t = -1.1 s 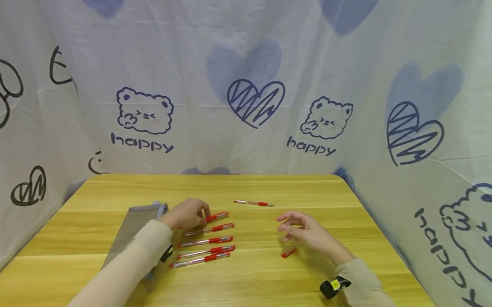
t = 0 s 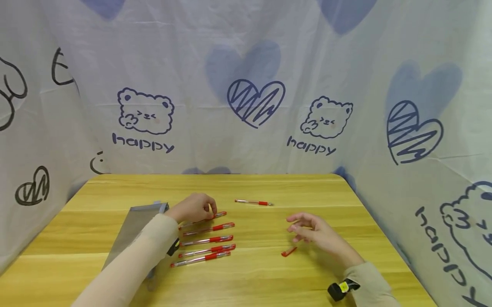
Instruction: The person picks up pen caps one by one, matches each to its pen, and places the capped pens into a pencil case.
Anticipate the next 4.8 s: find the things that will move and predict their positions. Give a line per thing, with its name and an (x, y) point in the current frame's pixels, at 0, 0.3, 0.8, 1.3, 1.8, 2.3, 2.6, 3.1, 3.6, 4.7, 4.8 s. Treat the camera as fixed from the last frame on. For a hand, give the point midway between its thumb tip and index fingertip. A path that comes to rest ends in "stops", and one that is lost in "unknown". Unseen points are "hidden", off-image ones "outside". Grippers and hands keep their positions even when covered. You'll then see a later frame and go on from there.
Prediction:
red gel pen: (254, 202) (254, 202) (254, 202) (254, 202) (254, 202) (255, 202) (255, 203) (256, 204) (256, 206) (239, 203) (236, 204)
left hand: (215, 212) (219, 209) (229, 203) (237, 200) (244, 199) (250, 198) (254, 201) (255, 203) (257, 200) (234, 201) (231, 202)
right hand: (286, 220) (287, 220) (290, 221) (294, 220) (299, 222) (300, 222) (301, 223) (300, 226) (294, 235) (280, 236) (277, 236)

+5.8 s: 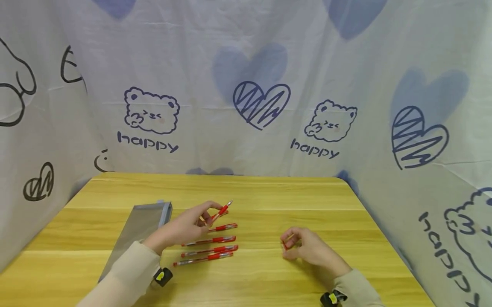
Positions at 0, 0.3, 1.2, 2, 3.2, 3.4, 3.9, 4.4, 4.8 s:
red gel pen: (217, 216) (212, 218) (201, 224) (206, 228) (217, 239) (218, 240) (215, 244) (224, 236) (228, 228)
clear pen cap with red clip: (285, 246) (283, 244) (282, 240) (270, 227) (250, 228) (247, 229) (243, 235) (241, 224) (240, 214)
left hand: (217, 216) (213, 218) (202, 224) (204, 227) (214, 235) (215, 236) (216, 239) (220, 236) (228, 229)
right hand: (279, 243) (279, 243) (278, 239) (265, 226) (248, 226) (246, 227) (245, 227) (244, 215) (244, 203)

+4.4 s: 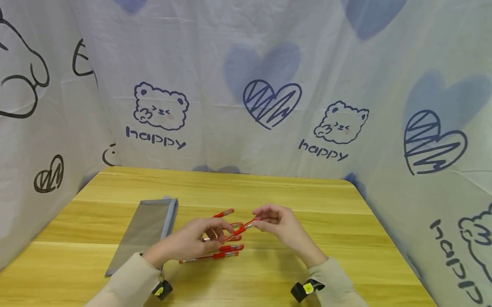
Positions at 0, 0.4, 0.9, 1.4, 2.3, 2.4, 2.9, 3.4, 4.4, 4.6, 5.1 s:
red gel pen: (231, 236) (235, 228) (238, 229) (243, 224) (248, 218) (248, 218) (254, 219) (257, 219) stops
clear pen cap with red clip: (248, 224) (248, 214) (249, 211) (256, 210) (260, 206) (260, 206) (267, 211) (270, 210) stops
left hand: (228, 235) (235, 229) (241, 226) (245, 224) (251, 216) (252, 215) (256, 215) (257, 214) (248, 209) (242, 209) (220, 208)
right hand: (251, 215) (251, 203) (251, 198) (259, 200) (284, 207) (285, 208) (290, 212) (292, 214) (287, 213) (285, 213) (282, 213)

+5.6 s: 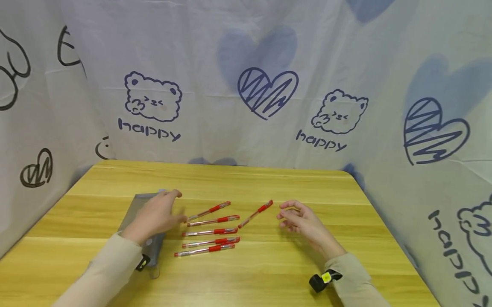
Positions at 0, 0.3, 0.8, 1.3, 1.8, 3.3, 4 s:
clear pen cap with red clip: (268, 205) (268, 205) (268, 205) (268, 205) (268, 205) hidden (259, 197)
left hand: (187, 204) (175, 205) (165, 210) (161, 212) (159, 211) (155, 205) (155, 206)
right hand: (278, 206) (278, 207) (278, 207) (276, 206) (274, 206) (258, 200) (251, 199)

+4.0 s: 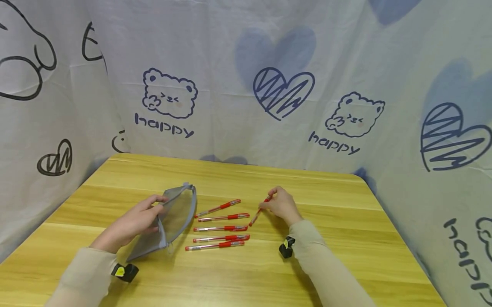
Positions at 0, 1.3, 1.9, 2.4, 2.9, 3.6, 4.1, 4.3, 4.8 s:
red gel pen: (262, 209) (266, 206) (249, 202) (234, 197) (219, 195) (201, 198) (192, 203) (188, 205) (182, 210)
clear pen cap with red clip: (270, 197) (264, 189) (251, 183) (238, 179) (225, 178) (209, 181) (202, 184) (198, 187) (193, 193)
right hand: (262, 198) (262, 197) (248, 190) (235, 185) (221, 183) (206, 184) (198, 186) (195, 188) (189, 193)

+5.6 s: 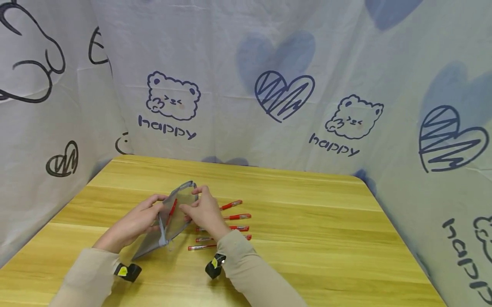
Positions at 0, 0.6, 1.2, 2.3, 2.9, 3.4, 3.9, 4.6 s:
right hand: (188, 197) (193, 197) (205, 199) (221, 205) (227, 214) (232, 221) (233, 227) (234, 231)

